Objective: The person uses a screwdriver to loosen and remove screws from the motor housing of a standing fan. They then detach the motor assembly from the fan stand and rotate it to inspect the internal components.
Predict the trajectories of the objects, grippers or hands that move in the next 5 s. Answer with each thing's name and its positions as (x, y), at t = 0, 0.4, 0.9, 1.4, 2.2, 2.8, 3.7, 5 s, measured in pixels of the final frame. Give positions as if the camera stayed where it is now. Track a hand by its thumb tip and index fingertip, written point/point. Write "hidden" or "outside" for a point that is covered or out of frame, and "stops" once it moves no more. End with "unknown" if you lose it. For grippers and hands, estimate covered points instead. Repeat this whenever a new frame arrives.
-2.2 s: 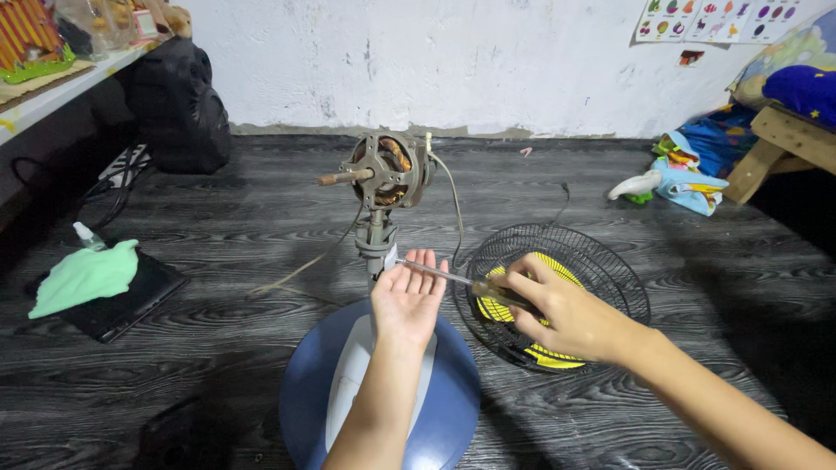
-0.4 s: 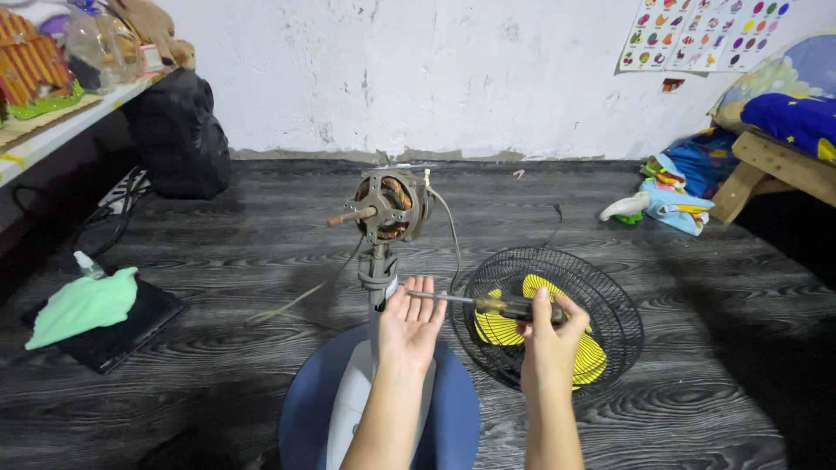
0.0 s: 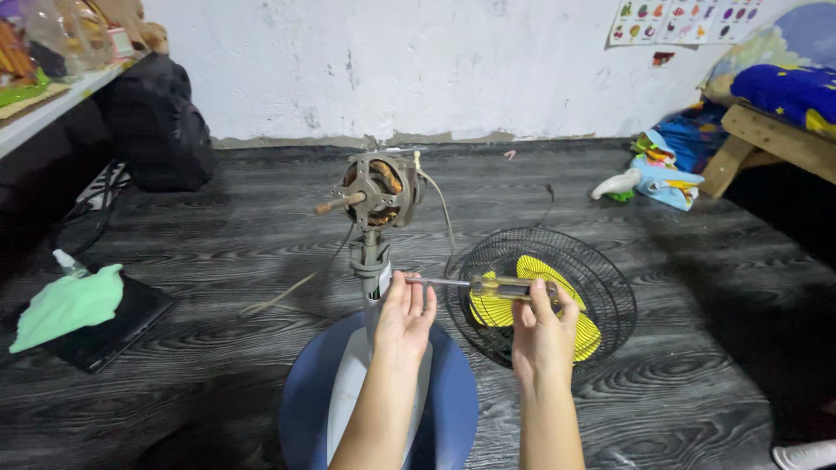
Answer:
right hand: (541, 288)/(551, 284) (552, 291)/(555, 293) (553, 294)/(557, 288) (552, 294)/(561, 289) (551, 297)/(560, 297) (545, 296)/(557, 286) (551, 308)/(556, 302) (547, 305)/(555, 292)

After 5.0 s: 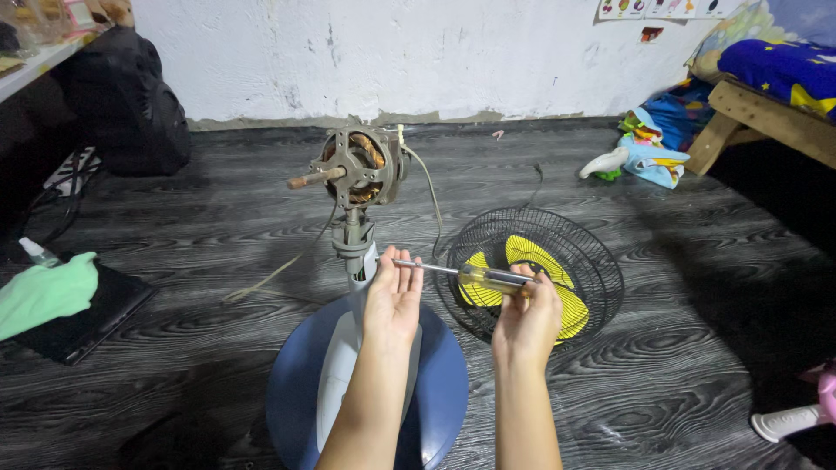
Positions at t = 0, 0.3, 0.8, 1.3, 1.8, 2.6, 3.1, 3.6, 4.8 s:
left hand: (384, 259)/(394, 250) (384, 260)/(395, 248) (383, 256)/(394, 250) (384, 260)/(394, 249) (383, 253)/(392, 251) (380, 256)/(392, 253) (384, 260)/(390, 255) (386, 256)/(387, 256) (371, 249)/(327, 241)

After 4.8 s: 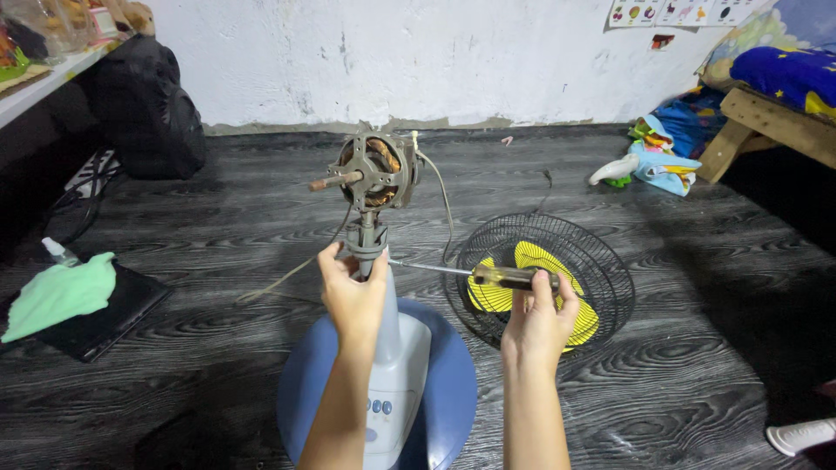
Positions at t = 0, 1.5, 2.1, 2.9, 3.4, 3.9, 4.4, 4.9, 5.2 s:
screwdriver with black and clear yellow handle: (478, 274) (477, 282) (476, 281) (479, 275) (478, 278) (475, 280) (476, 276) (475, 288) (474, 295)
left hand: (384, 252)/(340, 244) (390, 261)/(362, 241) (387, 288)/(349, 289) (399, 264)/(403, 261) (398, 266)/(406, 258) (397, 269)/(406, 261) (397, 267)/(405, 258) (399, 265)/(410, 256) (395, 264)/(411, 252)
right hand: (544, 277)/(561, 273) (538, 279)/(555, 278) (559, 272)/(541, 265) (552, 283)/(556, 272) (560, 275)/(553, 277) (540, 286)/(526, 274) (528, 299)/(524, 278) (517, 302)/(505, 295) (514, 327)/(502, 286)

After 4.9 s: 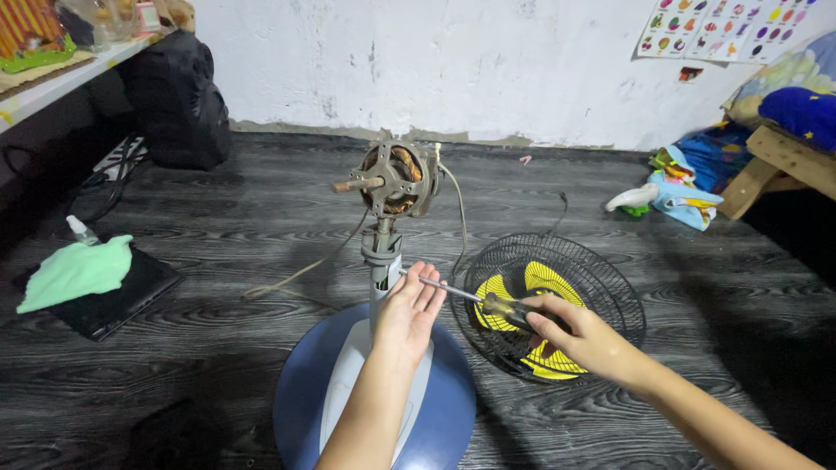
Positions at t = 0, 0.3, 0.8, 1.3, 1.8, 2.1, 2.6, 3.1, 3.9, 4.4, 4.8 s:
left hand: (412, 273)/(423, 264) (408, 272)/(424, 261) (403, 271)/(420, 261) (405, 274)/(424, 263) (403, 273)/(422, 265) (403, 273)/(422, 265) (403, 274)/(419, 268) (402, 274)/(419, 266) (406, 270)/(422, 267) (409, 273)/(424, 270) (421, 280)/(439, 291)
right hand: (530, 320)/(517, 313) (525, 346)/(516, 303) (522, 348)/(516, 315) (514, 341)/(510, 307) (527, 322)/(521, 341) (526, 323)/(523, 343) (521, 337)/(508, 316) (523, 330)/(512, 330) (524, 327)/(512, 303) (515, 336)/(514, 301) (509, 341)/(515, 312)

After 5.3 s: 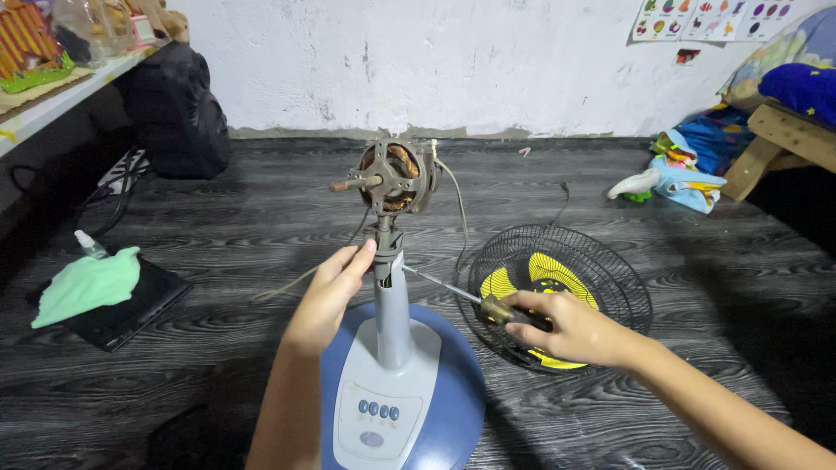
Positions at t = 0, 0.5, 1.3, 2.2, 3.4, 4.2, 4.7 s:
left hand: (369, 244)/(384, 253) (401, 244)/(372, 235) (403, 247)/(384, 247) (406, 245)/(385, 245) (410, 279)/(383, 230) (411, 276)/(412, 267) (411, 272)/(408, 267)
right hand: (512, 334)/(507, 307) (519, 312)/(502, 287) (528, 328)/(508, 289) (510, 313)/(513, 297) (517, 319)/(509, 280) (521, 315)/(507, 290) (520, 319)/(503, 283)

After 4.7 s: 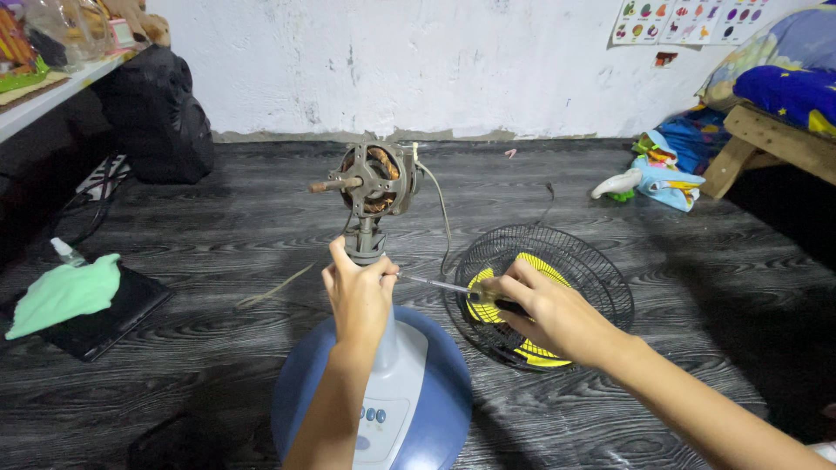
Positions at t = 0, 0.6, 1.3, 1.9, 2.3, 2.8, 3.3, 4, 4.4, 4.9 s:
screwdriver with black and clear yellow handle: (475, 292) (471, 298) (479, 282) (444, 225) (435, 220) (470, 241) outside (257, 459) (285, 435) (428, 413)
left hand: (394, 275)/(391, 269) (395, 279)/(393, 269) (402, 270)/(394, 266) (403, 267)/(391, 261) (396, 267)/(389, 262) (390, 270)/(394, 246) (388, 280)/(395, 262) (388, 287)/(402, 258) stops
right hand: (503, 320)/(485, 284) (494, 324)/(492, 299) (504, 304)/(500, 279) (417, 269)/(433, 264) (405, 262)/(422, 254) (434, 278)/(450, 273) outside outside/(271, 459) (284, 459)/(297, 432) (436, 427)/(453, 409)

